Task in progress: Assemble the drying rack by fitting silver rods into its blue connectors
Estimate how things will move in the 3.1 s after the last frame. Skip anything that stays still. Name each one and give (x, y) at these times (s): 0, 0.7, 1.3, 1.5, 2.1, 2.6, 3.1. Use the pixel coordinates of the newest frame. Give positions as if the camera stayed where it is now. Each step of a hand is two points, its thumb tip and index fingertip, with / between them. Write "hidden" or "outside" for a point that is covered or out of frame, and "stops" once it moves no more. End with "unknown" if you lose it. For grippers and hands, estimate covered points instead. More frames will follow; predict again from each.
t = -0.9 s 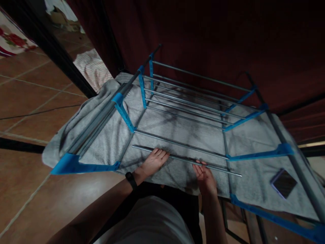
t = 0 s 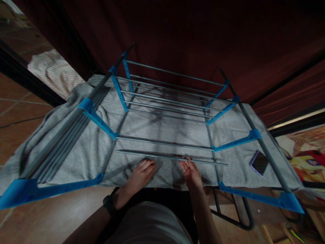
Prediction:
silver metal rod: (172, 157) (167, 154) (158, 136) (159, 113) (179, 148) (172, 158) (168, 160)
left hand: (153, 170)/(158, 168) (167, 155)/(169, 154) (172, 142)/(175, 132) (169, 133)/(172, 123) (181, 151)/(179, 146) (178, 159)/(179, 156) (170, 160)/(173, 156)
right hand: (189, 159)/(188, 160) (195, 158)/(194, 159) (186, 155)/(178, 160) (184, 163)/(177, 164) (195, 158)/(192, 157) (202, 157)/(201, 155) (203, 156)/(203, 159)

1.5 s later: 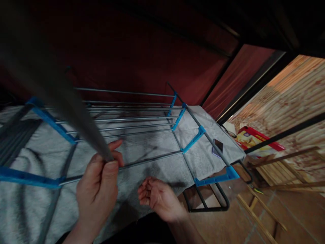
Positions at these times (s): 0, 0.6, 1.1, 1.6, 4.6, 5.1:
silver metal rod: (99, 144) (146, 167) (143, 180) (140, 184) hidden hidden
left hand: (116, 161)/(121, 148) (147, 169)/(147, 164) (151, 178)/(152, 173) (143, 183)/(147, 176) outside outside
right hand: (151, 181)/(145, 186) (164, 170)/(162, 169) (171, 165)/(170, 164) (174, 164)/(175, 166) unknown

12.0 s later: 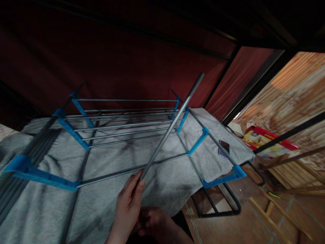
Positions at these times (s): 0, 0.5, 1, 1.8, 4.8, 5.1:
silver metal rod: (145, 173) (146, 178) (149, 177) (156, 176) (151, 186) (154, 185)
left hand: (144, 181)/(145, 171) (144, 187)/(145, 178) (139, 192)/(140, 184) (137, 197)/(139, 187) (121, 203)/(128, 192) (122, 203)/(128, 193)
right hand: (138, 221)/(134, 221) (168, 181)/(167, 178) (180, 168)/(179, 164) (185, 159)/(186, 156) unknown

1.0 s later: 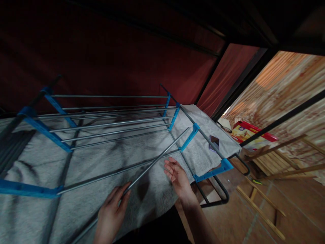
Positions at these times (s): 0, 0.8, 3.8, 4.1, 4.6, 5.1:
silver metal rod: (140, 177) (147, 175) (143, 185) (146, 184) (145, 187) (147, 185)
left hand: (129, 193)/(131, 185) (128, 198)/(130, 188) (111, 206)/(118, 194) (112, 206)/(118, 194) (114, 207)/(121, 195) (111, 205)/(118, 194)
right hand: (171, 165)/(171, 161) (177, 156)/(178, 153) unknown

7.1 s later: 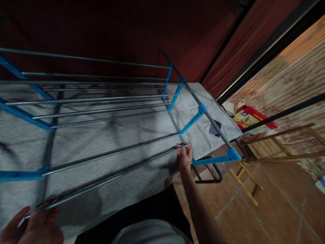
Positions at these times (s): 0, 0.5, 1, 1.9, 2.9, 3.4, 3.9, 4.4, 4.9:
silver metal rod: (129, 169) (129, 170) (128, 173) (140, 167) (142, 167) (145, 164) (146, 164) (144, 165) (138, 166)
right hand: (183, 147)/(186, 145) (183, 147)/(187, 146) (183, 147)/(185, 151) (182, 149)/(183, 147) (177, 149)/(178, 149) stops

